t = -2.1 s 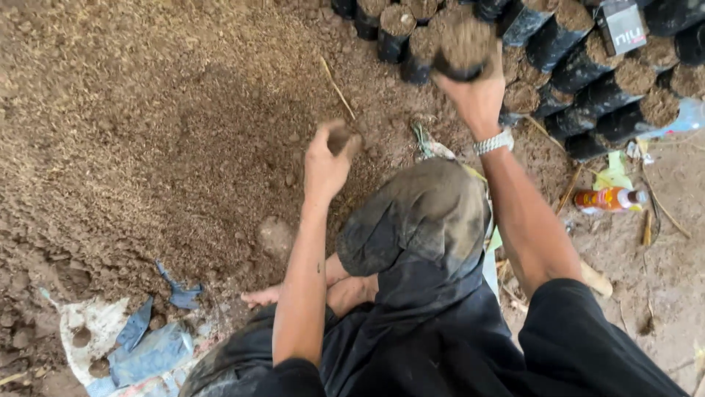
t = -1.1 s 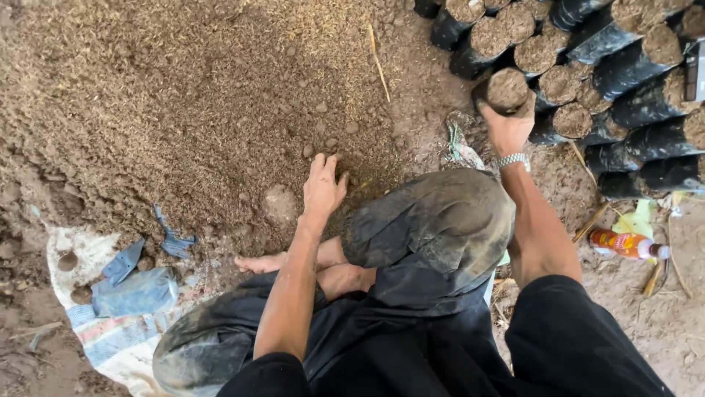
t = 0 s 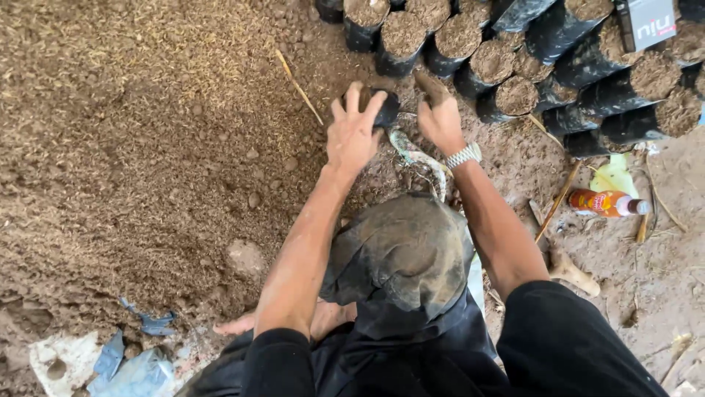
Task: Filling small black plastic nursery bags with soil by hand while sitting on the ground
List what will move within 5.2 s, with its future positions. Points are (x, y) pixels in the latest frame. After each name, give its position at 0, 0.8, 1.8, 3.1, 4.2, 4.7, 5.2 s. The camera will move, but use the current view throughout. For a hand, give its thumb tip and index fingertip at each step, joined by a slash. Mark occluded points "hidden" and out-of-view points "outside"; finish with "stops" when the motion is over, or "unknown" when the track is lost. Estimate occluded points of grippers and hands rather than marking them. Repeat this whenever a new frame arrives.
soil-filled black nursery bag: (374, 107) (371, 109) (425, 70) hidden hidden hidden hidden
stack of flat black plastic bags: (154, 322) (154, 322) (154, 322) (134, 295) (115, 293) (103, 301) (103, 301)
small black plastic nursery bag: hidden hidden hidden hidden hidden (192, 294) (145, 313)
flat black plastic nursery bag: hidden hidden hidden hidden hidden (214, 286) (242, 279)
left hand: (375, 127)/(384, 97) (374, 129)/(366, 91) (288, 176)/(279, 162) (157, 303)/(130, 293) (132, 310)/(122, 322) (169, 263)/(165, 258) (111, 300)/(108, 305)
right hand: (424, 101)/(416, 72) (405, 92)/(416, 68) (402, 93)/(444, 75) (187, 315)/(218, 313) (254, 259)/(271, 241) (194, 289)/(188, 279) (226, 260)/(253, 259)

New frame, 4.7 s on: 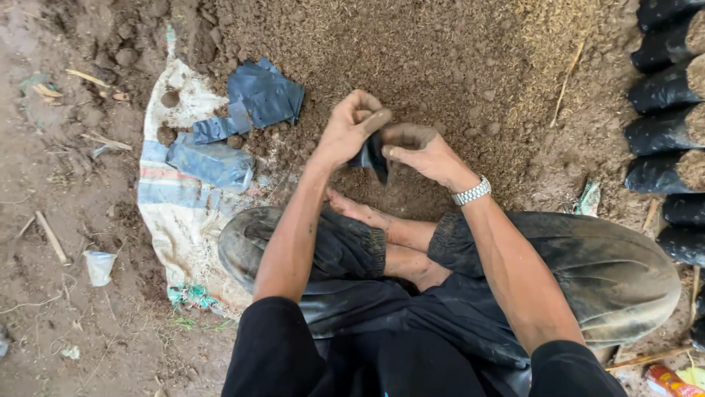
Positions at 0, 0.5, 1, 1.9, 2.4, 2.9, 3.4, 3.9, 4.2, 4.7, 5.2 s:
small black plastic nursery bag: (370, 152) (323, 131) (381, 131) (382, 147) (392, 174) (388, 135) (395, 138) (379, 140) (381, 138) (396, 141) (370, 132)
flat black plastic nursery bag: (377, 163) (399, 178) (399, 178) (399, 178) (446, 113) (324, 117) stops
left hand: (387, 114)/(382, 107) (320, 97)/(309, 97) (392, 133)/(382, 121) (394, 151)/(378, 153) (381, 186)/(381, 170) (377, 131)/(379, 138) (391, 142)/(387, 138) (367, 136)/(367, 138) (378, 134)/(373, 138) (394, 133)/(392, 135) (360, 126)/(359, 124)
right hand: (380, 150)/(377, 139) (400, 154)/(425, 173) (394, 139)/(393, 140) (387, 145)/(389, 159) (441, 100)/(443, 113) (450, 80)/(448, 85) (580, 35)/(573, 39) outside outside/(611, 10) outside (394, 57)/(404, 46)

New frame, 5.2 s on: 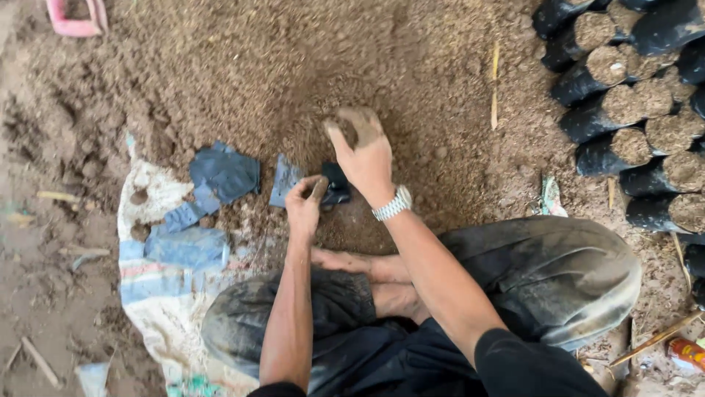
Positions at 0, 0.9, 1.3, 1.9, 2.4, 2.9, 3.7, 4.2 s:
small black plastic nursery bag: (334, 184) (340, 180) (342, 184) (342, 197) (344, 199) (338, 183) (337, 175) (347, 175)
left hand: (323, 181)/(322, 179) (337, 191)/(332, 180) (334, 194)/(333, 180) (331, 188)/(335, 189) (339, 189)/(336, 182) (336, 193)/(336, 182) (338, 189)/(321, 176) (331, 195)/(329, 189)
right hand: (329, 123)/(337, 110) (353, 178)/(351, 182) (347, 199)/(352, 190) (353, 190)/(353, 207) (353, 194)/(356, 192) (343, 189)/(345, 180) (351, 184)/(356, 179) (363, 164)/(364, 156)

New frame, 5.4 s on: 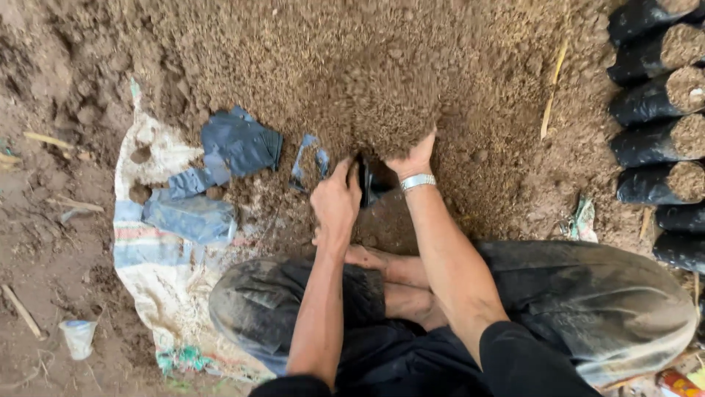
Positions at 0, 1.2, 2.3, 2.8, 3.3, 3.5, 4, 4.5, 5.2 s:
small black plastic nursery bag: (372, 180) (370, 180) (366, 192) (376, 193) (376, 196) (368, 194) (351, 181) (377, 183) (363, 182)
left hand: (355, 167)/(353, 163) (340, 184)/(349, 166) (350, 190)/(351, 183) (355, 199)/(356, 176) (362, 215)/(357, 184) (354, 213)/(351, 179) (363, 203)/(370, 180) (355, 207)/(350, 192) (338, 177)/(342, 174)
right hand: (439, 113)/(400, 105) (392, 171)/(394, 167) (423, 145)/(401, 148) (388, 184)/(383, 188) (391, 188)/(391, 176) (389, 188)/(378, 174) (366, 198)/(360, 172) (388, 171)/(389, 153) (420, 166)/(386, 190)

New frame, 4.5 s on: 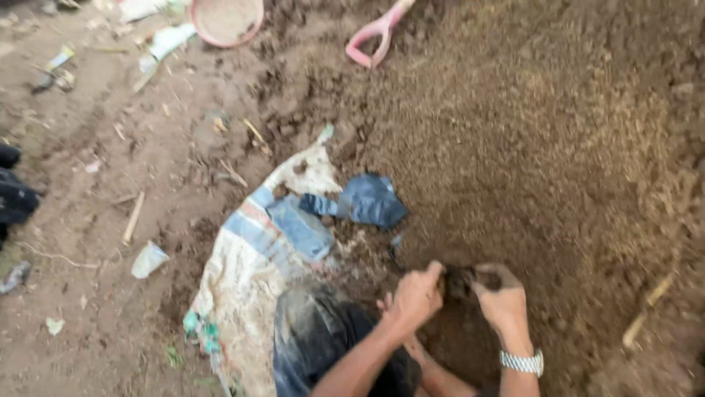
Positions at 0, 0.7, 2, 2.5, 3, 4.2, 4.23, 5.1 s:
small black plastic nursery bag: (459, 283) (451, 275) (451, 290) (449, 285) (458, 281) (475, 301) (473, 298) (467, 290)
left hand: (435, 289)/(437, 276) (433, 259)/(437, 260) (439, 277)/(454, 263) (438, 282)/(447, 268) (448, 259)/(456, 260) (465, 289)/(456, 292) (464, 287)/(456, 290) (451, 275)/(452, 284)
right hand: (472, 281)/(479, 268) (505, 290)/(459, 296) (468, 273)/(468, 279) (448, 286)/(459, 286) (484, 308)/(435, 309) (546, 262)/(526, 246) (549, 263)/(530, 247) (504, 268)/(520, 264)

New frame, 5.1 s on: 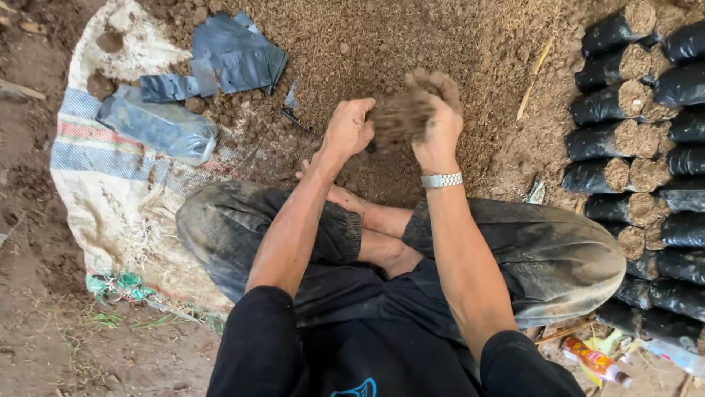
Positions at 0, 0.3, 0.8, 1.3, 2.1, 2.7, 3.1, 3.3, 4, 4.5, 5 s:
small black plastic nursery bag: (386, 128) (380, 126) (379, 129) (386, 127) (382, 133) (376, 134) (393, 132) (387, 132) (375, 136) (387, 135) (367, 133)
left hand: (365, 118)/(370, 127) (362, 122)/(361, 118) (368, 130)/(365, 124) (371, 125)/(371, 105) (407, 161)/(358, 107) (396, 152)/(361, 107) (394, 150)/(399, 130) (405, 161)/(379, 97) (370, 137)/(354, 150) (387, 174)/(384, 105) (365, 164)/(368, 114)
right hand: (417, 87)/(432, 76) (385, 137)/(398, 124) (389, 125)/(396, 120) (446, 36)/(477, 14) (437, 69)/(425, 72) (381, 139)/(381, 134) (431, 111)/(428, 102) (393, 114)/(393, 101) (386, 141)/(395, 142) (403, 132)/(405, 157) (445, 82)/(400, 108)

